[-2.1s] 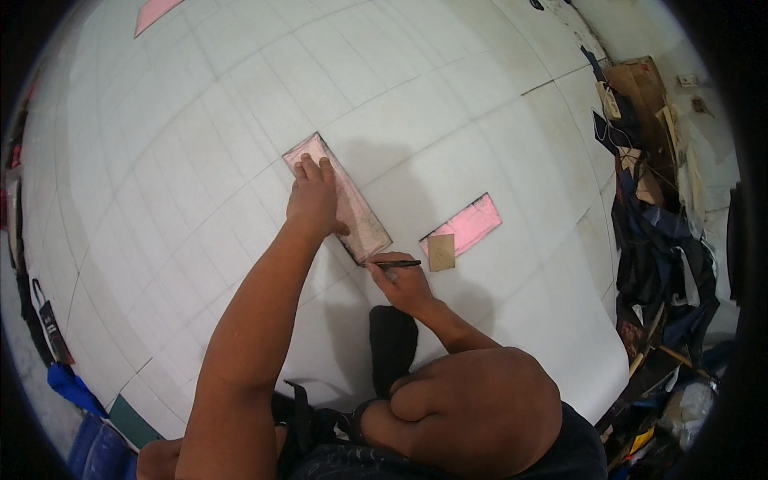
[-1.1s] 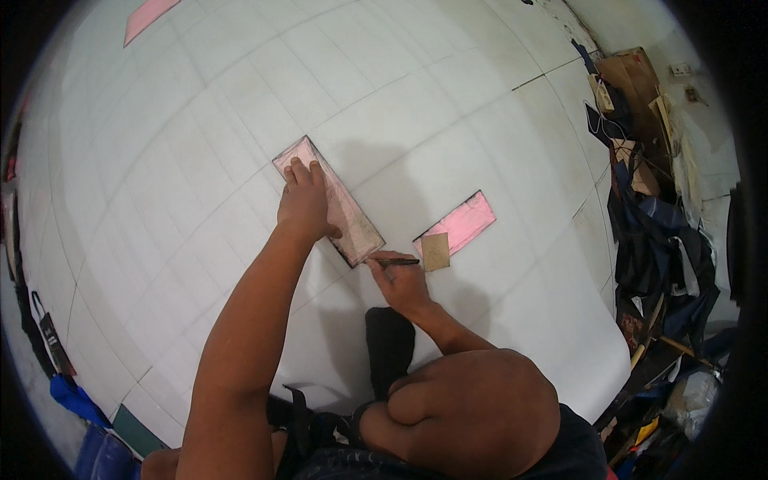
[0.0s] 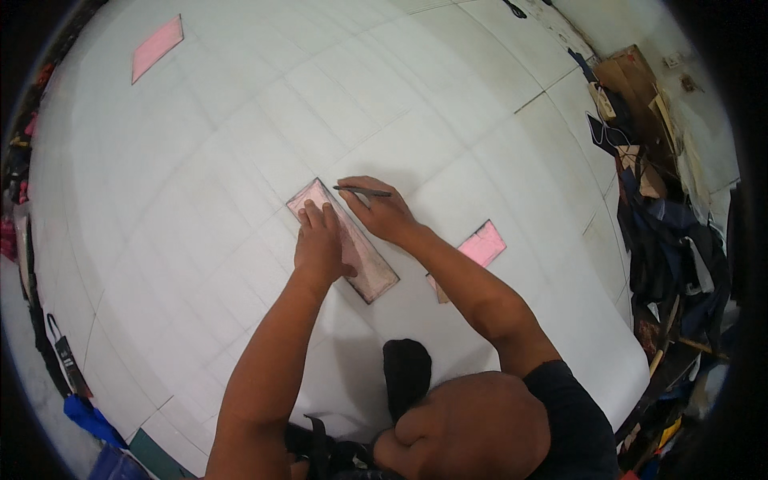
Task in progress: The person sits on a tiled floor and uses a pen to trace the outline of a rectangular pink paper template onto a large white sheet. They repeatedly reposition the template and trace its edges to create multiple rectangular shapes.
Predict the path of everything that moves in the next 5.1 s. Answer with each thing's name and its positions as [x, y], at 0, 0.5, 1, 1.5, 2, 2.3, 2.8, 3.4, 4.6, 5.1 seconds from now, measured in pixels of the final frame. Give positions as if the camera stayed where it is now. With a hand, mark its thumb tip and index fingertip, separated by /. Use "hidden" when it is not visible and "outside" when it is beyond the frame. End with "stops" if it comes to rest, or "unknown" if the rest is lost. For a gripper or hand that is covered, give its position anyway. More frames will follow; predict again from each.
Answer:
large pink rectangular template with dark edges: [343, 240] [344, 240] [342, 240] [341, 240] [341, 241] [335, 276] [371, 233] [371, 233] [371, 214] [376, 214]
black pen: [364, 191] [343, 198] [420, 292] [362, 219] [362, 180] [363, 315] [440, 245] [458, 277] [427, 254] [431, 252]
left hand: [351, 276]/[323, 206] [352, 276]/[324, 204] [352, 276]/[321, 204] [347, 274]/[319, 204] [350, 275]/[321, 209] [329, 293]/[306, 259] [328, 269]/[311, 244] [337, 271]/[315, 244] [367, 237]/[339, 192] [369, 237]/[336, 190]
right hand: [346, 194]/[342, 184] [334, 197]/[329, 186] [409, 291]/[404, 281] [361, 238]/[371, 233] [344, 196]/[347, 195] [357, 331]/[352, 312] [423, 251]/[429, 229] [443, 278]/[448, 256] [407, 256]/[417, 232] [410, 254]/[422, 229]

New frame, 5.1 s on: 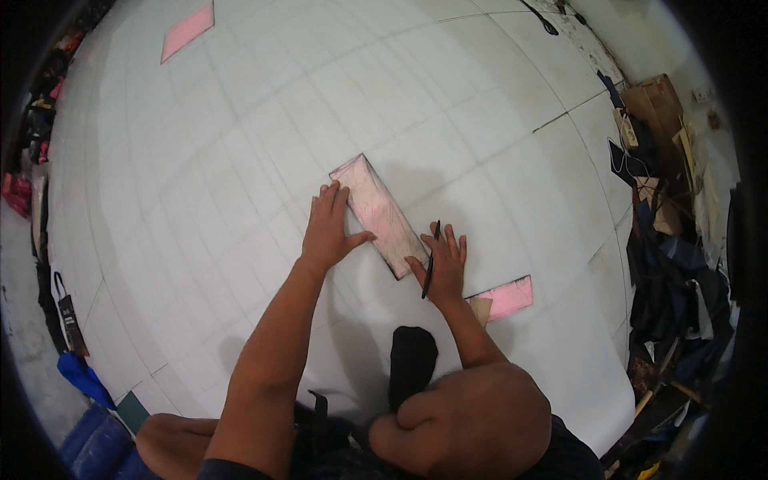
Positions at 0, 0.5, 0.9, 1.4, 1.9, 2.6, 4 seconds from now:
black pen: [431, 259] [430, 259] [429, 261] [429, 261] [429, 261] [427, 260] [429, 285]
left hand: [371, 237]/[345, 188] [369, 238]/[342, 186] [369, 239]/[342, 186] [371, 240]/[342, 187] [371, 240]/[340, 188] [370, 240]/[350, 184] [383, 252]/[361, 180]
right hand: [410, 259]/[425, 236] [406, 260]/[421, 236] [406, 261]/[420, 238] [406, 261]/[421, 239] [407, 262]/[422, 239] [406, 262]/[420, 239] [407, 283]/[408, 280]

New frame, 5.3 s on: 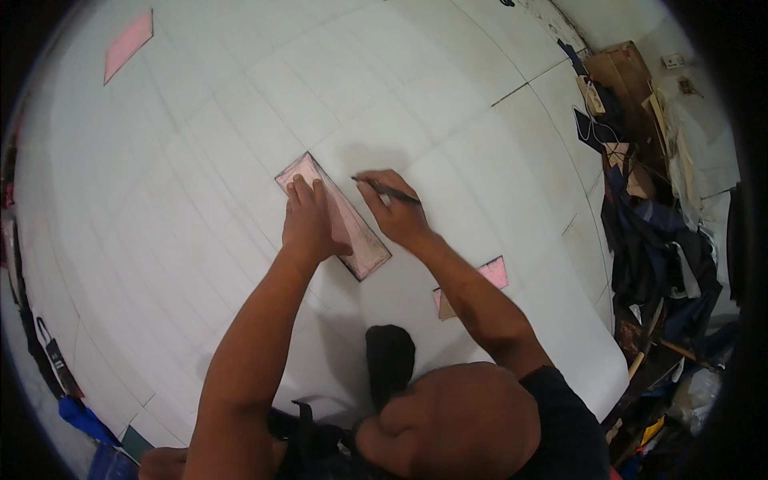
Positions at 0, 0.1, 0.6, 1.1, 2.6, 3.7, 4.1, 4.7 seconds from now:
large pink rectangular template with dark edges: [334, 216] [335, 216] [335, 215] [333, 216] [348, 215] [361, 190] stops
black pen: [386, 190] [355, 160] [333, 158] [411, 266] [406, 254] [411, 249] stops
left hand: [345, 253]/[312, 180] [347, 253]/[312, 181] [348, 255]/[311, 182] [346, 255]/[309, 182] [354, 253]/[317, 202] [358, 212]/[324, 168] [357, 209]/[320, 165] [359, 218]/[326, 162]
right hand: [363, 189]/[361, 179] [338, 163]/[335, 156] [320, 161]/[318, 154] [397, 261]/[390, 250] [391, 248]/[390, 231] [393, 250]/[398, 228] [396, 245]/[402, 224] [397, 245]/[402, 225]

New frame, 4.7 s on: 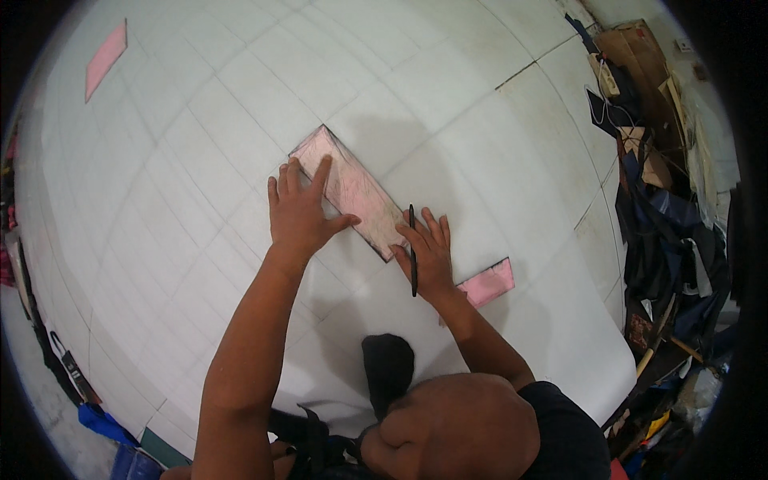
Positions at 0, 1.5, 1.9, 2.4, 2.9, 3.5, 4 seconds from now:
black pen: [413, 250] [349, 133] [434, 232] [446, 243] [426, 212] [371, 123] [430, 253]
left hand: [351, 222]/[311, 164] [368, 218]/[332, 152] [366, 220]/[327, 148] stops
right hand: [395, 247]/[399, 227] [338, 136]/[336, 130] [413, 226]/[409, 216] [431, 244]/[427, 234] [415, 224]/[421, 221] [346, 136]/[349, 128] [406, 260]/[405, 256]

